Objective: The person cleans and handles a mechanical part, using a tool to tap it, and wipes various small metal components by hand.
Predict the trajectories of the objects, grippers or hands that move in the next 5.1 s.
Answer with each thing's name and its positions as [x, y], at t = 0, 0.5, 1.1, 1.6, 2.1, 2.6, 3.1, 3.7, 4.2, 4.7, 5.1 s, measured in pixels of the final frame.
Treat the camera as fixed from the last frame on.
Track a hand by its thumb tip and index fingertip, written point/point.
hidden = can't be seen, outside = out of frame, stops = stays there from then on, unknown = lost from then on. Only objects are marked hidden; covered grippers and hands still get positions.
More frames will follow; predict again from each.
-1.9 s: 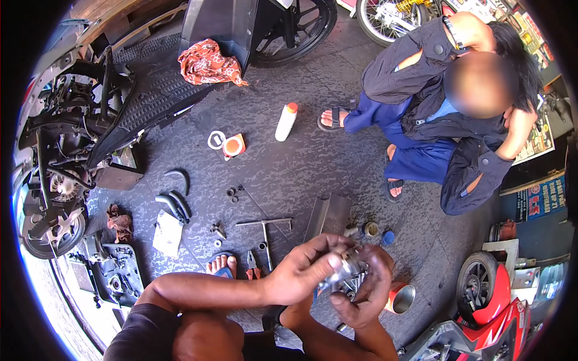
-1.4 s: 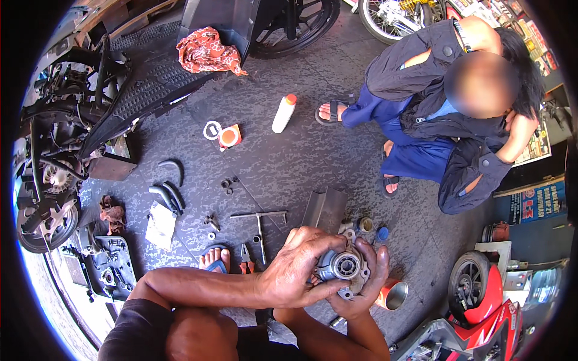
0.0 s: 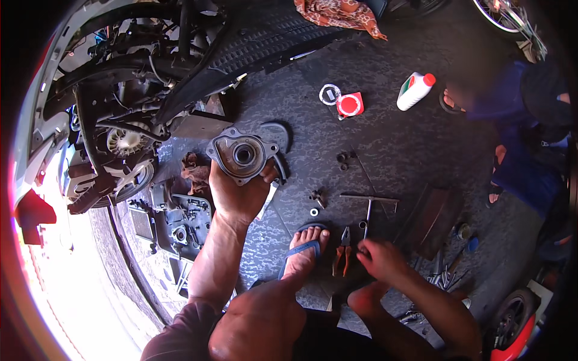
silver water pump housing: [242, 155] [275, 199] [274, 205] stops
impeller with steel shaft: [317, 197] [317, 197] [317, 197] [317, 197] [319, 205] [332, 203] [361, 219] [362, 216] [366, 216] [366, 227] [474, 299]
small white seal ring: [313, 212] [313, 212] [320, 217] [330, 216] [343, 230] [373, 249] [413, 272] hidden hidden [474, 249] [502, 306]
left hand: [222, 144]/[247, 139] [255, 180]/[280, 188] [290, 199]/[282, 188] [327, 213]/[327, 217] [326, 209]/[320, 201] [323, 196]/[336, 197] [345, 209]/[360, 206] [343, 205]/[356, 203] [349, 205]/[360, 204] [359, 210]/[371, 215] [465, 284]/[463, 275]
right hand: [358, 256]/[362, 248] [316, 206]/[328, 198] [317, 215]/[323, 208] [328, 221]/[332, 213] [335, 229]/[337, 227] [363, 234]/[355, 237] [406, 267]/[399, 265] [447, 245]/[449, 238] [450, 239]/[453, 234] [468, 245]/[471, 235] [487, 283]/[521, 259]

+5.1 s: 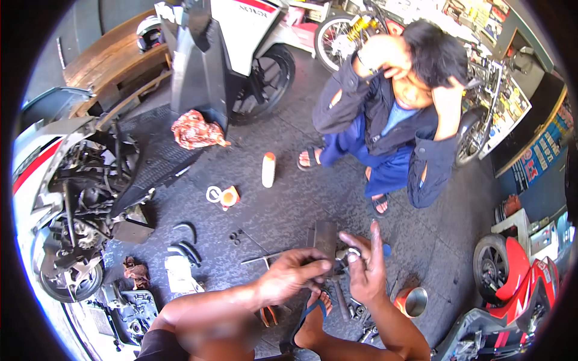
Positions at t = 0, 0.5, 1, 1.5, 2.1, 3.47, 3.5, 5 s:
impeller with steel shaft: [331, 266] [299, 288] hidden hidden [286, 282] [292, 294] [292, 295] [282, 269]
small white seal ring: [353, 255] [324, 279] [317, 281] [310, 275] [310, 290] [316, 296] [316, 296] [328, 293]
left hand: [325, 264]/[328, 263] [309, 275]/[320, 277] [314, 278]/[317, 280] [306, 273]/[311, 274] [306, 291]/[306, 283] [309, 306]/[311, 291] [308, 306]/[310, 291] [271, 259]/[293, 250]
right hand: [354, 255]/[375, 222] [314, 285]/[331, 252] [315, 286]/[329, 258] [320, 299]/[318, 273] [316, 298]/[317, 288] [313, 299]/[318, 290] [313, 299]/[316, 290] [316, 300]/[316, 285]

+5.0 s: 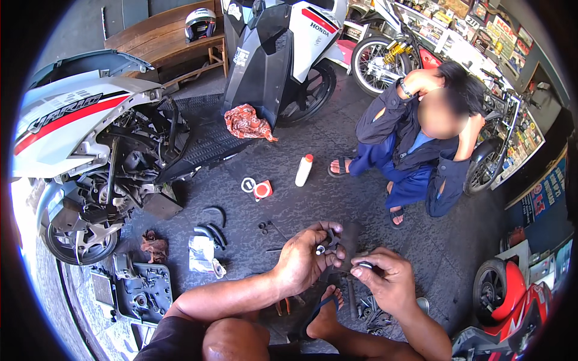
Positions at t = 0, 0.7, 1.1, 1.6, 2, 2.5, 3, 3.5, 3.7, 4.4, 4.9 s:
impeller with steel shaft: [327, 245] [329, 247] [337, 253] [349, 257] [342, 266] [346, 269] [347, 269] [345, 277] [346, 270] [342, 271] [351, 254]
small white seal ring: [365, 265] [355, 271] [337, 260] [344, 249] [346, 255] [349, 259] [347, 259] [345, 267] [344, 262] [342, 264] [346, 257]
left hand: [321, 234]/[339, 229] [319, 233]/[341, 225] [324, 240]/[345, 231] [331, 250]/[347, 230] [336, 256]/[350, 236] [334, 266]/[348, 248] [335, 268]/[348, 248] [336, 276]/[349, 255] [336, 271]/[346, 253] [332, 270]/[340, 259] [338, 267]/[345, 243]
right hand: [355, 271]/[355, 258] [349, 276]/[353, 269] [335, 272]/[351, 254] [345, 264]/[350, 250] [356, 263]/[362, 245] [354, 268]/[359, 255] [355, 267]/[355, 256] [352, 269]/[356, 261] [352, 265]/[353, 260] [348, 268]/[349, 261] [355, 266]/[356, 253]

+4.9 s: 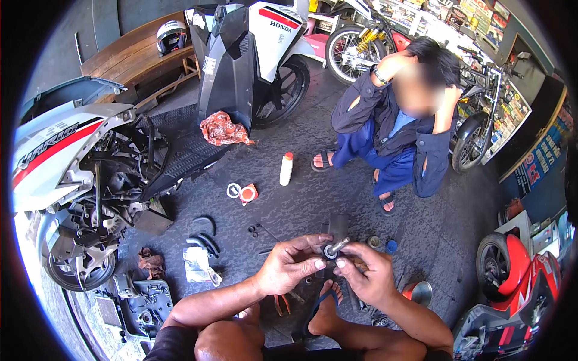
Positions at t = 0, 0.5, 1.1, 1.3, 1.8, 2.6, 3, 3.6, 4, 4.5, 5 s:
silver water pump housing: [214, 277] [214, 277] [214, 277] [214, 277] [214, 277] [214, 277] [220, 280] [272, 238] [279, 239] [272, 232] [269, 231]
impeller with steel shaft: [335, 248] [330, 244] [344, 257] [345, 258] [358, 241] [337, 251] [333, 247] [308, 262] [305, 259] [307, 255] hidden
small white seal ring: [331, 252] [324, 249] [339, 262] [340, 263] hidden hidden hidden hidden hidden hidden hidden
left hand: [322, 263]/[328, 238] [319, 262]/[322, 240] [323, 260]/[344, 253] [322, 257]/[346, 255] [344, 251]/[350, 243] [302, 268]/[295, 250] [229, 284]/[229, 265] [263, 229]/[290, 233] [273, 234]/[300, 235] [276, 244]/[297, 230] [293, 261]/[288, 218]
right hand: [340, 260]/[340, 247] [330, 269]/[325, 251] [336, 275]/[345, 254] [336, 281]/[342, 255] [361, 261]/[363, 250] [341, 250]/[341, 240] [343, 247]/[339, 238] [311, 277]/[310, 258] [305, 272]/[306, 256] [305, 264]/[312, 245] [306, 265]/[317, 236]

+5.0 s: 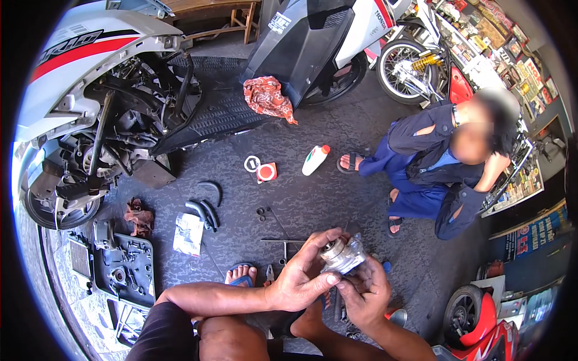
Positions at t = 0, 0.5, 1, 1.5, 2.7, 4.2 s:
silver water pump housing: [341, 255] [347, 266] [349, 268] [348, 261] [381, 290] [373, 291]
impeller with steel shaft: hidden hidden hidden [353, 272] hidden [370, 293]
left hand: [338, 282]/[338, 230] [347, 295]/[350, 242] [347, 298]/[352, 244] [327, 284]/[328, 234] [369, 275]/[380, 256] [382, 308]/[388, 276]
right hand: [340, 282]/[356, 254] [356, 284]/[354, 261] [362, 284]/[351, 265] [335, 278]/[342, 261] [437, 288]/[381, 278] [437, 269]/[384, 232]

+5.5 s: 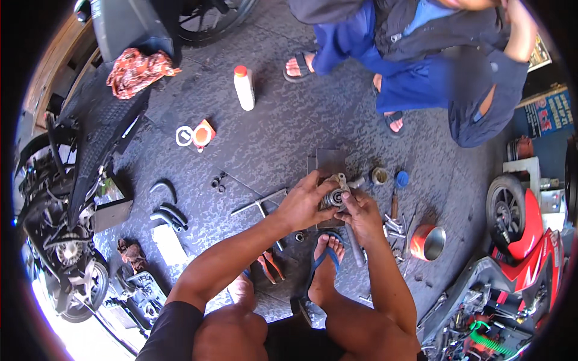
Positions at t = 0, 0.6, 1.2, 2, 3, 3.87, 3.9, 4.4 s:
left hand: [332, 211]/[338, 185] [333, 208]/[339, 180] [281, 193]/[279, 184] [287, 292]/[281, 287] [199, 254]/[208, 259] [212, 239]/[209, 235] [213, 237]/[210, 234] [216, 247]/[200, 238]
right hand: [346, 193]/[341, 191] [366, 215]/[362, 215] [342, 287]/[351, 280] [330, 296]/[344, 280] [349, 287]/[351, 279] [380, 254]/[378, 253] [379, 253]/[378, 253] [376, 244]/[375, 243]

